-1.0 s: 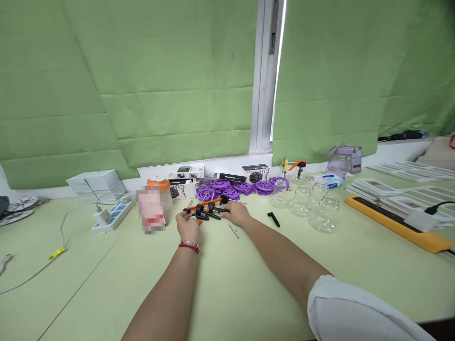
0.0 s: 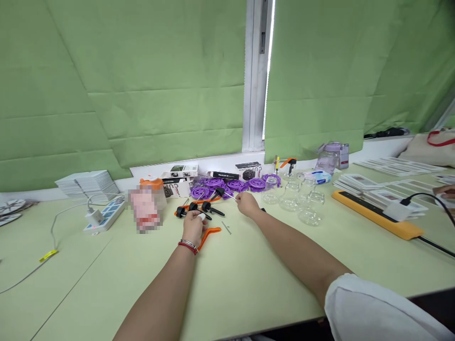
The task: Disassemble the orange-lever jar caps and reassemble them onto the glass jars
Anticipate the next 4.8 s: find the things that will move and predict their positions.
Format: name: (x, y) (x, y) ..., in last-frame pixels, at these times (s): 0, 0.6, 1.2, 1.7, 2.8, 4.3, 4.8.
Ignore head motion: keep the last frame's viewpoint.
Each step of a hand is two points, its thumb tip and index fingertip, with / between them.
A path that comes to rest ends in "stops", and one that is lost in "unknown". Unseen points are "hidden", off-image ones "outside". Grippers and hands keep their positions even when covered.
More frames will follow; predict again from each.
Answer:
black pump cap with metal spout: (219, 193) (205, 207) (192, 212) (200, 216) (215, 218) (208, 218) (203, 217)
orange lever: (208, 233) (208, 233) (210, 229) (228, 209) (228, 216) (216, 213) (212, 210)
left hand: (204, 217)/(201, 213) (201, 208)/(200, 210) (187, 206)/(188, 211) (204, 208)/(202, 210) (227, 227)/(221, 215) (207, 209)/(208, 209) (200, 208)/(202, 208)
right hand: (238, 202)/(236, 202) (229, 209)/(225, 211) (195, 249)/(203, 248) (227, 215)/(229, 208) (232, 219)/(229, 214) (230, 228)/(228, 228) (231, 234)/(231, 236)

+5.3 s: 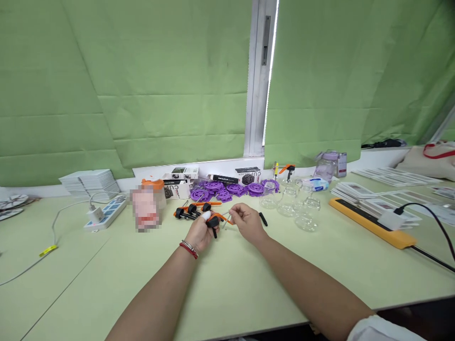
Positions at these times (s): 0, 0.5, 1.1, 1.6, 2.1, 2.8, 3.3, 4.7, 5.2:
black pump cap with metal spout: (213, 223) (227, 234) (223, 229) (225, 235) (211, 221) (206, 218) (214, 219) (212, 216) (214, 209)
orange lever: (220, 217) (237, 232) (221, 224) (217, 218) (213, 214) (207, 211) (214, 210) (211, 213) (215, 215)
black angled intake tube: (263, 219) (263, 219) (263, 219) (263, 219) (263, 219) (243, 223) (226, 227) (226, 225) (228, 230)
left hand: (212, 212)/(214, 214) (230, 222)/(234, 225) (223, 213)/(228, 218) (231, 228)/(234, 220) (217, 214)/(215, 213) (213, 211)/(211, 210) (213, 211)/(211, 210) (220, 224)/(215, 209) (229, 236)/(217, 203)
right hand: (231, 212)/(231, 215) (232, 210)/(232, 213) (220, 235)/(219, 226) (224, 234)/(217, 230) (239, 218)/(237, 218) (261, 217)/(258, 211) (228, 229)/(221, 227) (228, 229)/(217, 224) (222, 224)/(220, 219)

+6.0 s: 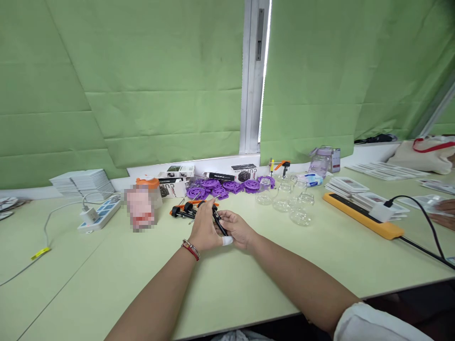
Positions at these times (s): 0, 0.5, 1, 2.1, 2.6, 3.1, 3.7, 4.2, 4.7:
black pump cap with metal spout: (214, 209) (214, 212) (209, 214) (216, 234) (218, 242) stops
orange lever: (215, 205) hidden hidden (203, 243) (204, 249) stops
left hand: (230, 237)/(216, 198) (228, 235)/(217, 200) (217, 232)/(212, 200) (217, 223)/(221, 219) (220, 229)/(222, 233) stops
right hand: (218, 222)/(218, 215) (217, 222)/(218, 214) (226, 225)/(221, 222) (223, 221)/(222, 220) (220, 236)/(219, 233) (219, 238)/(219, 233) (219, 240)/(219, 235) (220, 240)/(219, 235) (219, 244)/(220, 234)

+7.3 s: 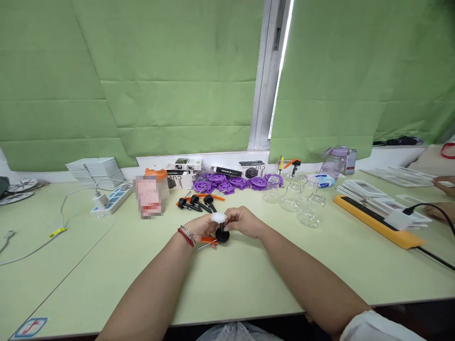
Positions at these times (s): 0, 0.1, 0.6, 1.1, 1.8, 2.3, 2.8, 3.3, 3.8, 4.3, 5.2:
black pump cap with metal spout: (223, 235) (222, 235) (222, 235) (223, 235) (222, 234) (222, 234) (222, 234) (222, 234) (222, 234) (222, 234) (222, 202)
orange lever: (208, 241) (208, 241) (208, 240) (208, 240) (208, 240) (208, 239) (209, 240) (209, 240) (209, 240) (209, 241) (224, 210)
black angled intake tube: (222, 225) (222, 226) (222, 226) (222, 226) (221, 224) (221, 225) (221, 224) (221, 224) (221, 223) (220, 222) (224, 212)
left hand: (226, 220)/(228, 225) (226, 220)/(229, 225) (226, 219)/(229, 225) (226, 219)/(229, 226) (225, 217)/(228, 226) (225, 216)/(230, 225) (225, 216)/(229, 225) (225, 215)/(230, 225) (224, 210)/(230, 224) (223, 208)/(230, 223) (230, 217)/(224, 196)
right hand: (224, 231)/(225, 224) (224, 232)/(225, 224) (225, 232)/(224, 224) (224, 233)/(226, 224) (223, 232)/(228, 223) (223, 232)/(227, 224) (223, 232)/(227, 224) (223, 232)/(227, 224) (222, 230)/(225, 223) (222, 229)/(224, 223) (232, 201)/(224, 218)

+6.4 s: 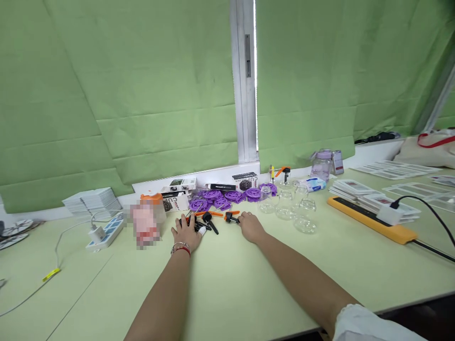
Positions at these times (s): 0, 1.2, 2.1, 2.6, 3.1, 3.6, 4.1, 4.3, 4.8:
black pump cap with metal spout: (228, 218) (229, 220) (221, 233) (217, 232) (212, 232) (209, 225) (206, 222) (205, 224) (209, 225)
orange lever: (227, 215) (229, 213) (223, 221) (218, 224) (214, 222) (206, 216) (204, 215) (203, 215) (207, 218)
black angled intake tube: (238, 221) (241, 224) (235, 233) (236, 235) (232, 233) (223, 222) (221, 218) (221, 219) (225, 222)
clear glass jar: (267, 201) (267, 201) (267, 201) (266, 197) (257, 198) (248, 208) (250, 213) (252, 214) (250, 221)
left hand: (201, 228)/(193, 214) (201, 231)/(201, 232) (227, 234)/(225, 225) (225, 233)/(221, 228) (216, 226)/(216, 226) (206, 220)/(206, 219) (204, 218)/(204, 217) (204, 219)/(204, 218) (207, 220)/(208, 219)
right hand: (239, 223)/(239, 222) (244, 227)/(241, 226) (238, 235)/(236, 233) (255, 199)/(268, 184) (254, 207)/(262, 195) (247, 219)/(254, 201) (248, 224)/(253, 207) (258, 208)/(256, 206) (257, 207)/(256, 211)

